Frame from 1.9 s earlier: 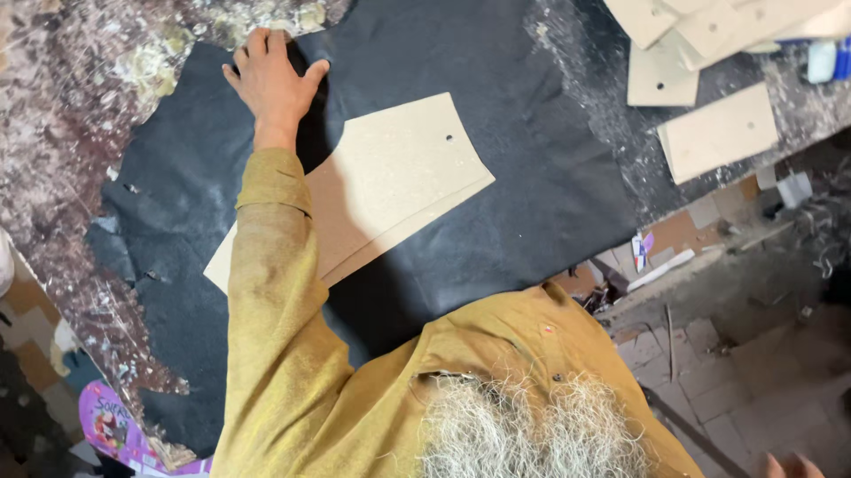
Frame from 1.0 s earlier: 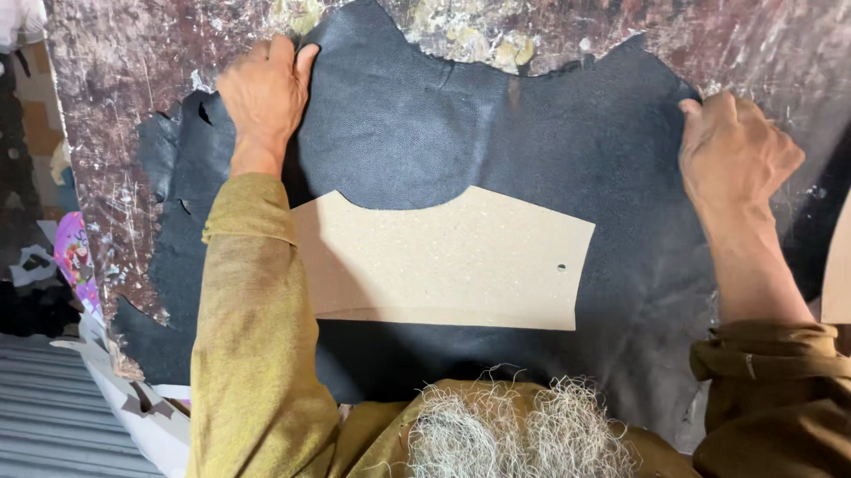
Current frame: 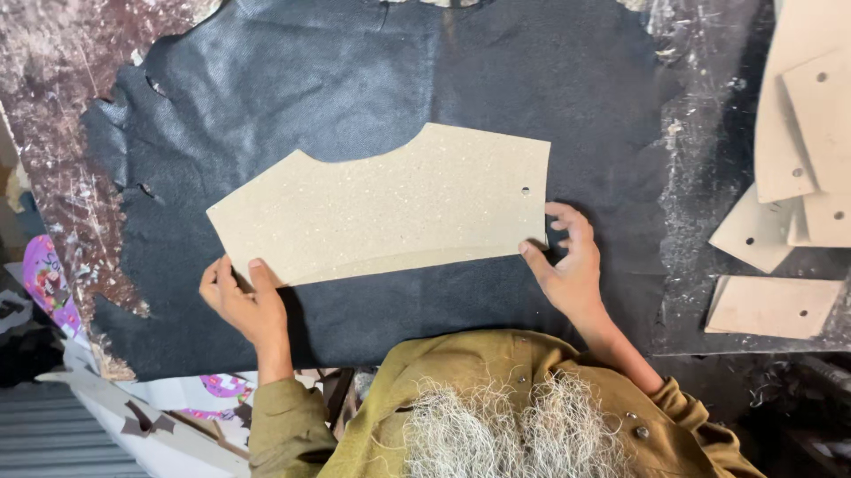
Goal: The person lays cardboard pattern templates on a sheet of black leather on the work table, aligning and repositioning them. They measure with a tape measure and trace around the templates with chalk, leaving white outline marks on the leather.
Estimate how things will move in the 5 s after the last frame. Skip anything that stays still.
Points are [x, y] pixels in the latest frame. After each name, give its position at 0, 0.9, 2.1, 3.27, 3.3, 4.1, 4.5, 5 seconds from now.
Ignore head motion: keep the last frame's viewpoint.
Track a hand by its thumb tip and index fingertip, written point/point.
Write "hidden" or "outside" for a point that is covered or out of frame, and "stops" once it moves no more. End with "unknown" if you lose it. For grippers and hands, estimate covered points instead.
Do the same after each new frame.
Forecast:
large cardboard template with neckline: [379, 210] [456, 113] [461, 97] [467, 72] [467, 72] [469, 72] [462, 95] [454, 114]
narrow curved cardboard template: [392, 260] [392, 260] [392, 260] [437, 235] [439, 234] [459, 204] stops
left hand: [256, 269]/[231, 257] [338, 202]/[284, 166] [339, 175]/[286, 138] [306, 245]/[282, 226] [304, 242]/[283, 224] [298, 136]/[304, 134] [301, 140]/[308, 152] [304, 171]/[299, 164]
right hand: [528, 244]/[552, 207] [590, 151]/[641, 112] [581, 161]/[631, 118] [594, 213]/[610, 196] [598, 212]/[614, 197] [643, 128]/[650, 107] [641, 131]/[643, 124] [627, 160]/[640, 148]

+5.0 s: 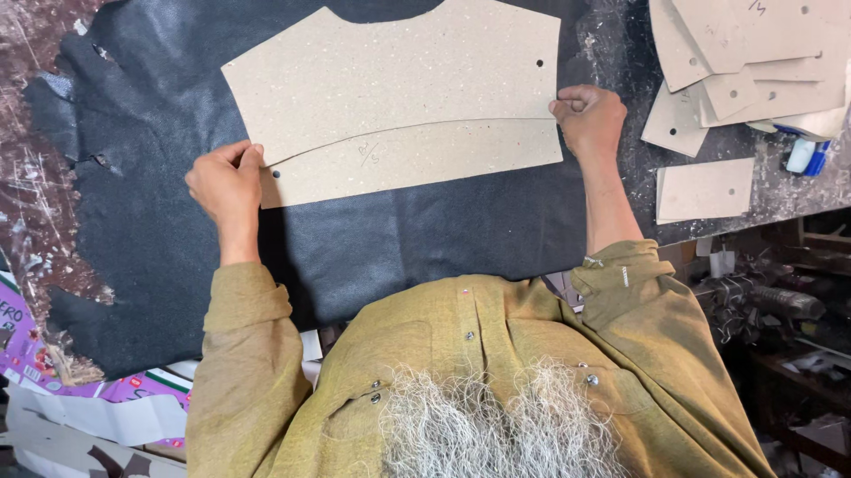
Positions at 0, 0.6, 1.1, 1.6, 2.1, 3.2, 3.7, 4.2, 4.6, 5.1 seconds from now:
large cardboard template with neckline: [392, 74] [397, 72] [396, 72] [402, 99] [408, 113] [422, 125] stops
narrow curved cardboard template: [410, 155] [410, 155] [410, 155] [412, 171] [409, 180] [439, 194] [431, 168] [420, 176] [414, 179] [420, 190]
left hand: [255, 148]/[249, 143] [250, 141]/[248, 137] [249, 142]/[248, 137] [260, 176]/[251, 156] [264, 186]/[255, 163] [288, 232]/[276, 228] [247, 169]/[225, 149] [281, 193]/[271, 176] [269, 193]/[263, 177] [270, 193]/[260, 177]
right hand: [551, 100]/[560, 88] [550, 105]/[560, 97] [549, 104]/[559, 95] [555, 132]/[570, 118] [550, 166]/[563, 154] [586, 200]/[596, 179] [584, 143]/[601, 119] [573, 176]/[574, 154] [578, 188]/[572, 169] [576, 181]/[574, 161]

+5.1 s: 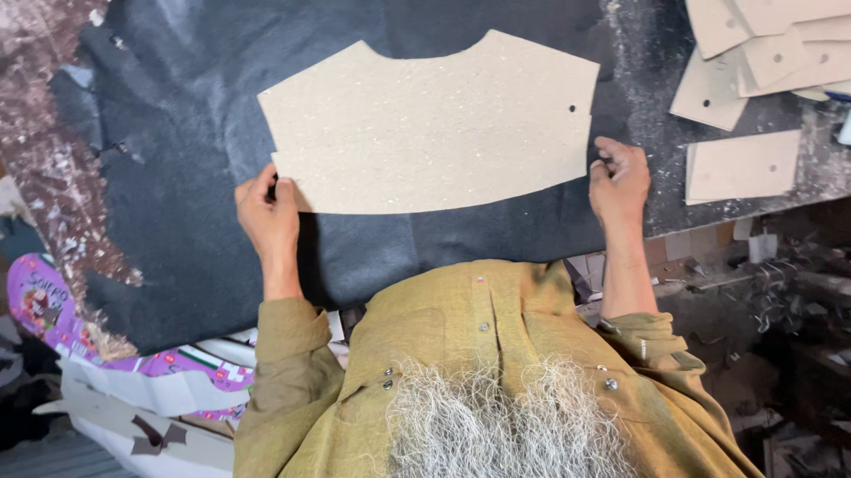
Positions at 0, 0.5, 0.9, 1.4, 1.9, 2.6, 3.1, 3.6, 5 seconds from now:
large cardboard template with neckline: [432, 106] [432, 106] [432, 106] [432, 106] [434, 104] [496, 59] [397, 134] [373, 136] [363, 123]
narrow curved cardboard template: [435, 174] [441, 170] [426, 171] [428, 164] [434, 154] [501, 48] [421, 183] [409, 183] [411, 184]
left hand: [285, 179]/[276, 163] [287, 173]/[276, 156] [287, 177]/[277, 158] [293, 173]/[280, 149] [295, 168]/[271, 142] [446, 230]/[416, 181] [267, 190]/[267, 175] [299, 233]/[265, 216] [280, 230]/[253, 212]
right hand: [598, 162]/[597, 141] [599, 161]/[592, 130] [597, 164]/[591, 127] [591, 160]/[589, 124] [569, 133]/[578, 115] [526, 176]/[518, 152] [525, 179]/[523, 160] [542, 142]/[549, 114] [535, 109]/[549, 92]

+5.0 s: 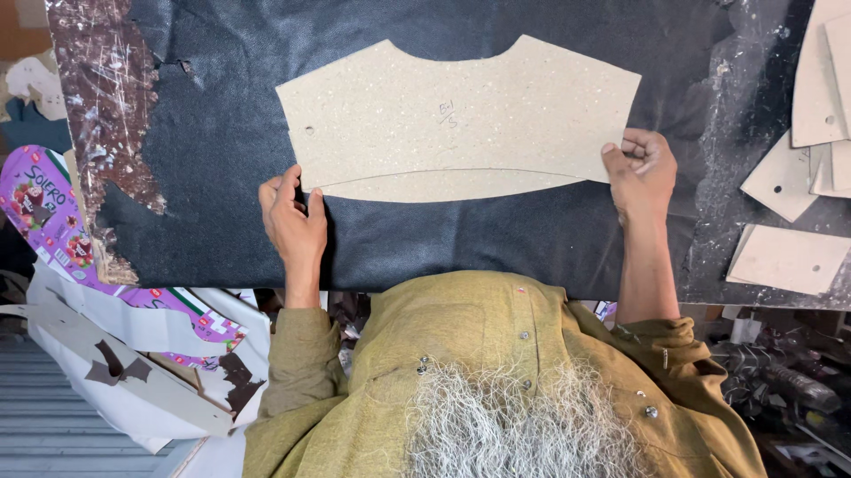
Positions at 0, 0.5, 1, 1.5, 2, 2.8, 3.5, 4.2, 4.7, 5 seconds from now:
large cardboard template with neckline: [459, 114] [458, 115] [458, 108] [458, 60] stops
narrow curved cardboard template: [459, 185] [461, 185] [463, 182] [462, 170] [457, 165] [416, 188] [481, 121] [481, 116] [474, 113] [484, 125]
left hand: [318, 194]/[296, 169] [313, 189]/[302, 180] [316, 189]/[303, 180] [314, 167]/[300, 186] [314, 172]/[290, 163] [223, 185]/[236, 148] [344, 162]/[316, 140] [330, 162]/[310, 144] [328, 162]/[304, 145] [325, 170]/[313, 164]
right hand: [609, 146]/[626, 133] [598, 183]/[617, 152] [616, 173]/[620, 155] [616, 153]/[626, 155] [614, 163]/[625, 156] [501, 196]/[505, 177] [524, 172]/[511, 177] [614, 171]/[638, 142] [612, 168]/[633, 135] [615, 169]/[641, 141]

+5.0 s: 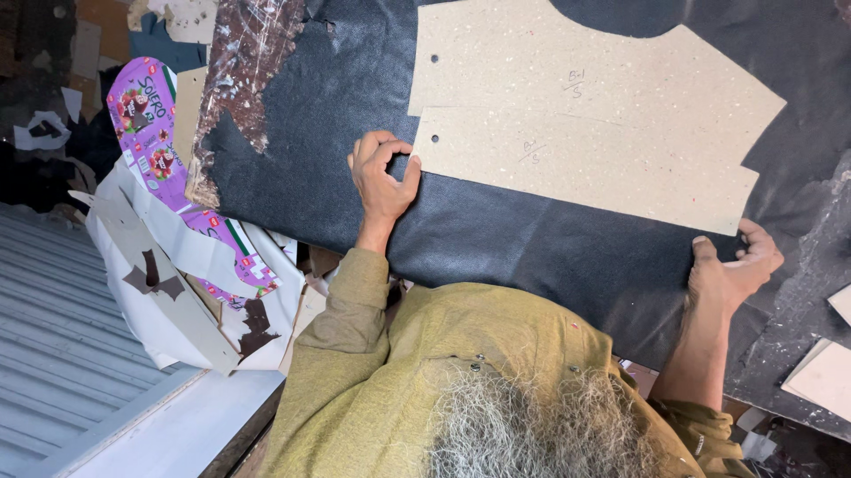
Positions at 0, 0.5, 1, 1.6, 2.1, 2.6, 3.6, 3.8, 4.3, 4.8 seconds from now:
large cardboard template with neckline: [590, 88] [590, 88] [601, 78] [599, 73] stops
narrow curved cardboard template: [582, 161] [578, 144] [569, 132] [559, 125] [562, 121] stops
left hand: [417, 159]/[409, 150] [413, 154]/[404, 129] [414, 141]/[404, 120] [397, 126]/[388, 102] [410, 97]/[409, 67] [396, 107]/[412, 63] [395, 104]/[418, 63] [394, 106]/[417, 64] [390, 108]/[412, 67] [386, 113]/[408, 70]
right hand: [697, 242]/[734, 222] [699, 238]/[733, 210] [701, 233]/[734, 201] [707, 224]/[730, 195] [734, 208]/[740, 152] [734, 198]/[739, 138] [734, 201]/[740, 137] [734, 207]/[741, 137] [734, 201]/[750, 138] [729, 212]/[740, 146]

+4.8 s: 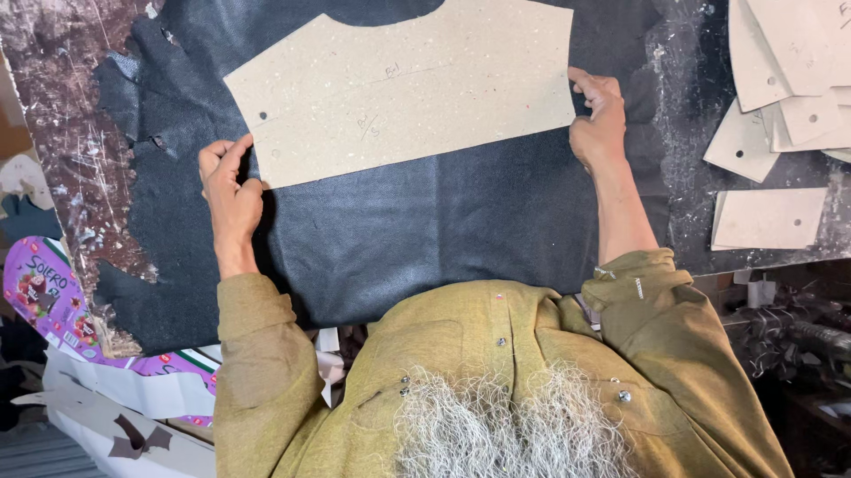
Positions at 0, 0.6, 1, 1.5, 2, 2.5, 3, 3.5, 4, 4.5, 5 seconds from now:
large cardboard template with neckline: [402, 70] [410, 69] [421, 66] [426, 67] [452, 60] [452, 60] [452, 60] [452, 60] [452, 60] [452, 60] [450, 77]
narrow curved cardboard template: [412, 119] [410, 119] [408, 122] [410, 118] [417, 118] [435, 109] [413, 122] [418, 120] [419, 102] [453, 172] [436, 175]
left hand: [253, 187]/[252, 141] [266, 186]/[252, 141] [268, 184]/[254, 138] [266, 178]/[250, 136] [424, 173]/[406, 125] [428, 177]/[405, 130] [427, 179]/[404, 132] [428, 178]/[403, 129] [420, 166]/[362, 113] [352, 188]/[313, 152] [285, 171]/[256, 148]
right hand: [586, 128]/[563, 71] [583, 127]/[565, 67] [580, 124]/[566, 68] [574, 119]/[569, 65] [553, 131]/[576, 104] [535, 135]/[550, 115] [541, 141]/[562, 117] [549, 134]/[576, 108] [518, 84]/[541, 41] [584, 164]/[592, 147] [545, 125]/[569, 95]

